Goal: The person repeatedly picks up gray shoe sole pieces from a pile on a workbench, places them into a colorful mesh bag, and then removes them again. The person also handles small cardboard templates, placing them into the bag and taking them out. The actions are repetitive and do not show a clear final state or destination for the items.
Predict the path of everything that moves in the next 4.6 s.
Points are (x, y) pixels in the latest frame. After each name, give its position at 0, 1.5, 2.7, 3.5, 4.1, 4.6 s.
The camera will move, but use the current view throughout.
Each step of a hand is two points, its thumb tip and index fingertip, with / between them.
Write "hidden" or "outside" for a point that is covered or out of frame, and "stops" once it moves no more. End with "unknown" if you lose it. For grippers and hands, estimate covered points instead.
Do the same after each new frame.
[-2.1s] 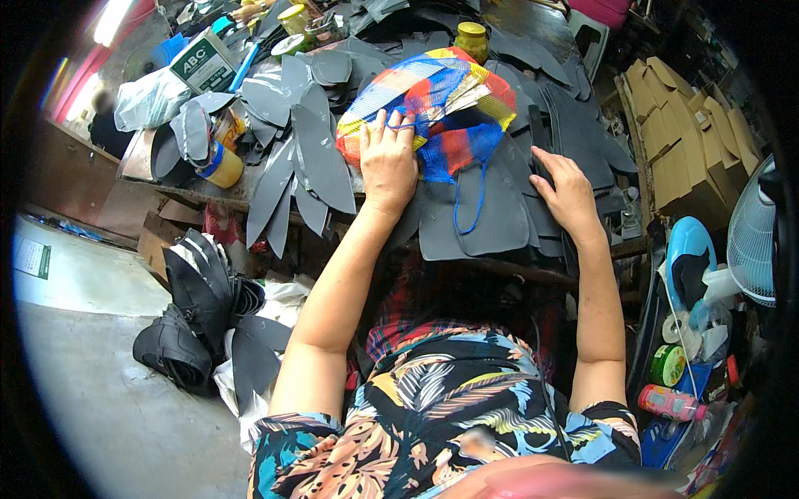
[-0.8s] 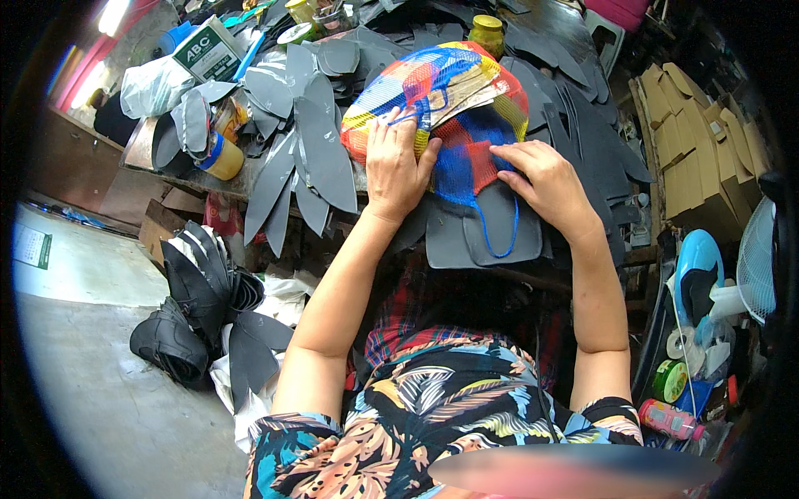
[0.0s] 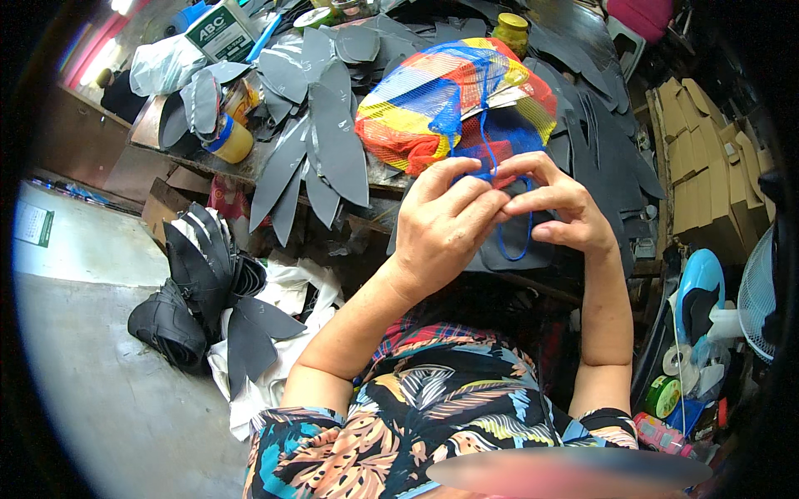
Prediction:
colorful mesh bag: (456, 106) (453, 98) (441, 85) stops
bunch of cardboard templates: (499, 95) (454, 104) (462, 92) stops
left hand: (500, 215)/(502, 195) (431, 134)/(418, 93) (418, 90)/(409, 74) (424, 75)/(431, 63) (415, 73)/(431, 55) (429, 75)/(432, 59)
right hand: (536, 246)/(505, 211) (530, 117)/(507, 91) (510, 119)/(499, 94) (511, 122)/(499, 92) (512, 121)/(506, 102) (512, 122)/(501, 100)

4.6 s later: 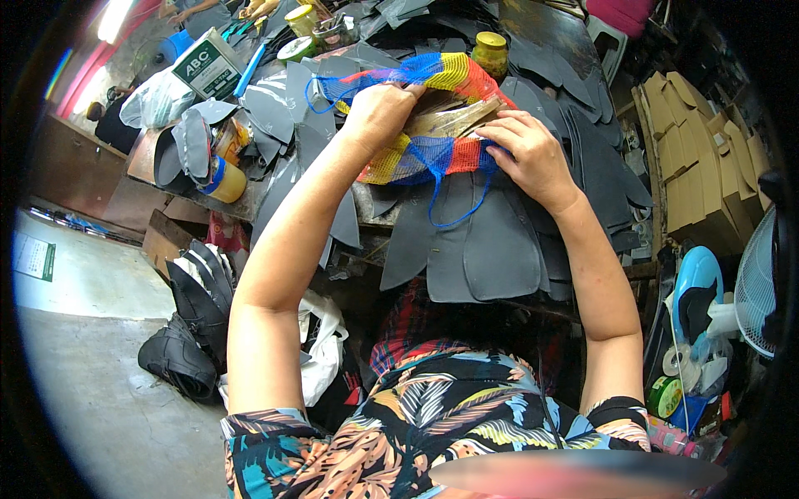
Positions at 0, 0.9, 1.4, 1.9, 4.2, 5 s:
bunch of cardboard templates: (449, 117) (454, 114) (447, 108) (443, 102) hidden (443, 113)
left hand: (410, 105)/(413, 87) (432, 145)/(422, 103) (417, 135)/(424, 97) (396, 114)/(420, 88) (416, 141)/(418, 102) (430, 239)/(445, 204)
right hand: (494, 149)/(481, 128) (488, 153)/(480, 134) (487, 149)/(495, 141) (482, 147)/(497, 131) (503, 303)/(491, 261) (490, 321)/(483, 297)

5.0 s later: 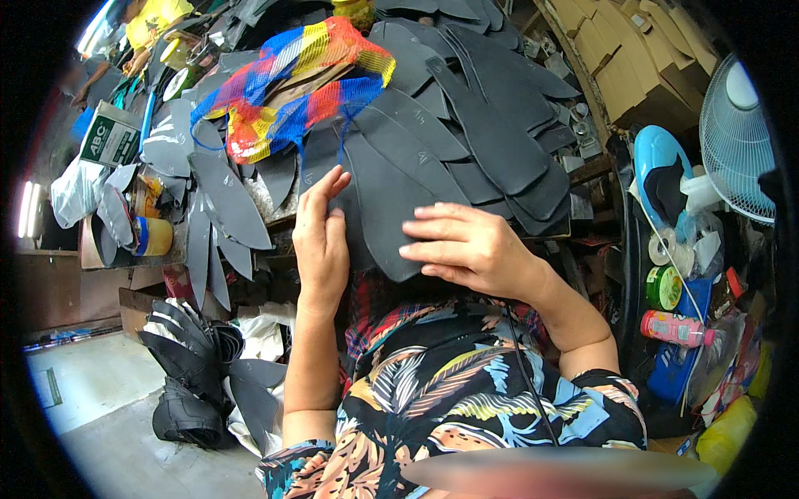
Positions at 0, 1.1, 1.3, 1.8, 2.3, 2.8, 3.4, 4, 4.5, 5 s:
long gray shoe piece: (496, 131) (513, 127) (548, 124) (543, 183) (438, 232) (526, 156) (531, 180) stops
long gray shoe piece: (387, 200) (387, 200) (387, 200) (365, 220) (415, 235) (516, 169) hidden hidden hidden hidden
wide curved gray shoe piece: hidden hidden hidden hidden hidden hidden (494, 65) (494, 65) (497, 82) (513, 59)
left hand: (340, 212)/(341, 171) (395, 218)/(382, 179) (394, 215)/(387, 181) (341, 210)/(341, 198) (396, 217)/(375, 196) (387, 226)/(387, 206) (343, 177)/(335, 158) (329, 166)/(323, 154) (327, 165)/(297, 123) (330, 168)/(283, 122)
right hand: (429, 272)/(409, 250) (515, 100)/(509, 69) (558, 86)/(547, 60) (541, 136)/(530, 108) (434, 199)/(430, 172) (523, 141)/(525, 86) (483, 132)/(468, 88) (486, 89)/(483, 40) (503, 76)/(518, 36) (553, 45)/(558, 22)

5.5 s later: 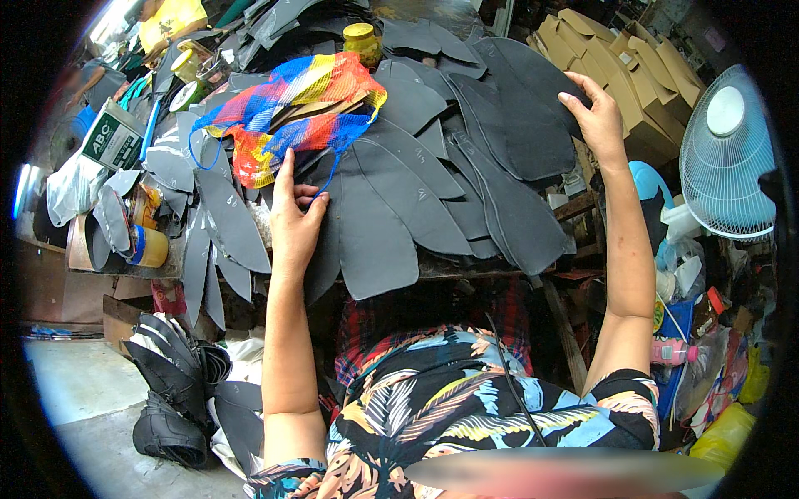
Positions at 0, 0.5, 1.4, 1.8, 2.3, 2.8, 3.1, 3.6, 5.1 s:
colorful mesh bag: (297, 117) (297, 117) (297, 117) (292, 121) (298, 112) (230, 157) stops
wide curved gray shoe piece: (531, 110) (561, 112) hidden hidden hidden hidden hidden hidden hidden
small rounded gray piece: hidden hidden hidden (198, 128) (198, 128) (198, 128) (236, 100) (266, 91) (260, 111)
leaf-shaped gray piece: (233, 221) (233, 221) (233, 221) (233, 221) (233, 221) (233, 221) (233, 221) (233, 221) (151, 251)
left hand: (324, 198)/(287, 152) (308, 180)/(288, 152) (340, 217)/(329, 186) (265, 248)/(247, 226) (232, 240)/(214, 223) (239, 138)/(218, 118) (250, 125)/(251, 104) (293, 102)/(297, 89) (168, 192)/(165, 181)
right hand: (559, 92)/(564, 71) (593, 80)/(589, 64) (398, 138)/(356, 97) (302, 161)/(235, 150) (348, 123)/(316, 124) (426, 205)/(379, 178) (472, 225)/(440, 194) (484, 226)/(460, 196) (493, 223)/(472, 192)

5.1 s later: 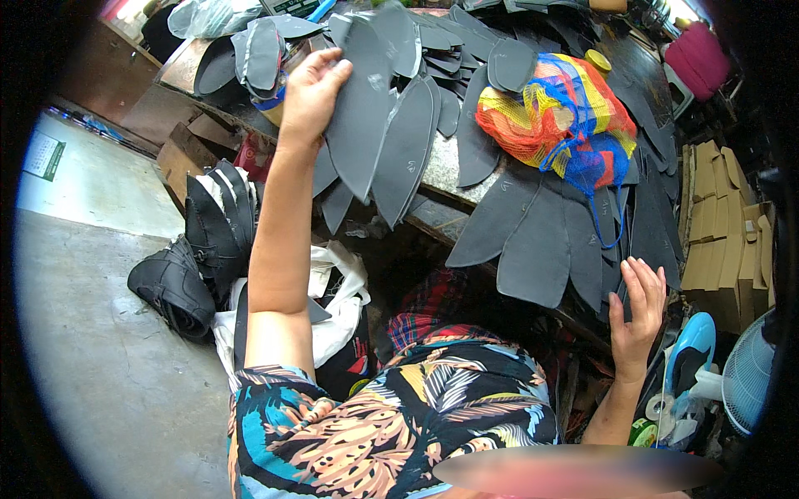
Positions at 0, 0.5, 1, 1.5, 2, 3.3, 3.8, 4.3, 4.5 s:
leaf-shaped gray piece: (360, 110) (413, 171) (424, 176) stops
leaf-shaped gray piece with glued edge: (402, 40) (402, 40) (409, 26) (421, 28) (420, 43) (477, 19) (549, 125) (525, 231) (621, 260)
leaf-shaped gray piece with glued edge: (357, 43) (357, 43) (353, 29) (381, 74) (369, 61) (412, 40) (461, 129) (459, 216) (427, 234)
small oval gray piece: hidden hidden hidden hidden hidden (413, 90) (406, 89) (395, 88) (395, 88)
left hand: (355, 65)/(352, 54) (411, 110)/(395, 86) (394, 35)/(393, 31) (379, 15)/(387, 5) (421, 77)/(427, 62) (398, 90)/(377, 59) (480, 140)/(450, 73) (508, 253)/(507, 212) (450, 243)/(448, 207)
right hand: (616, 293)/(624, 263) (616, 290)/(622, 260) (618, 297)/(627, 267) (594, 252)/(595, 215) (428, 50)/(460, 33) (527, 19)/outside (607, 146)/(608, 79) (597, 296)/(621, 229) (659, 310)/(692, 265)

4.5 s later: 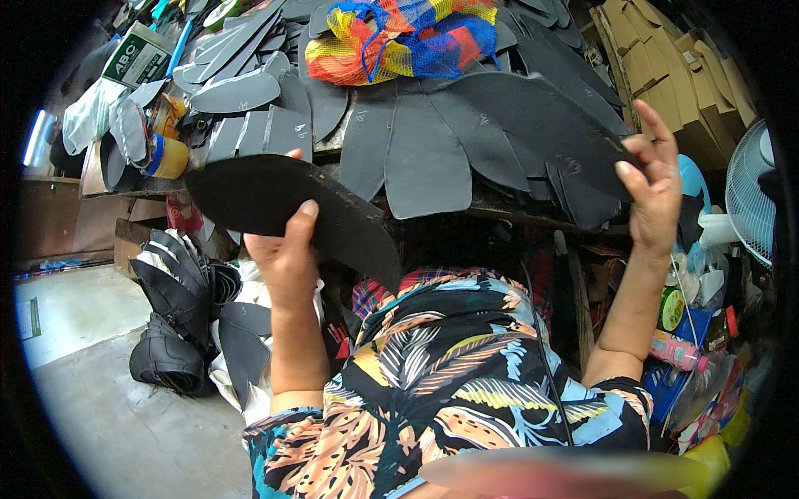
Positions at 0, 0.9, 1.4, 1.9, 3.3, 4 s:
wide curved gray shoe piece: hidden hidden (574, 101) (574, 101) (574, 101) (591, 71)
leaf-shaped gray piece with glued edge: (543, 131) (489, 140) stops
leaf-shaped gray piece with glued edge: (293, 206) (409, 157) (419, 140) stops
left hand: (319, 202)/(301, 170) (394, 151)/(370, 89) (415, 211)/(400, 132) (422, 211)/(410, 152) (423, 184)/(413, 137) (423, 166)/(399, 110)
right hand: (613, 164)/(628, 99) (507, 117)/(495, 62) (492, 236)/(465, 207) (510, 215)/(491, 201) (580, 65)/(589, 51) (675, 69)/(677, 40)

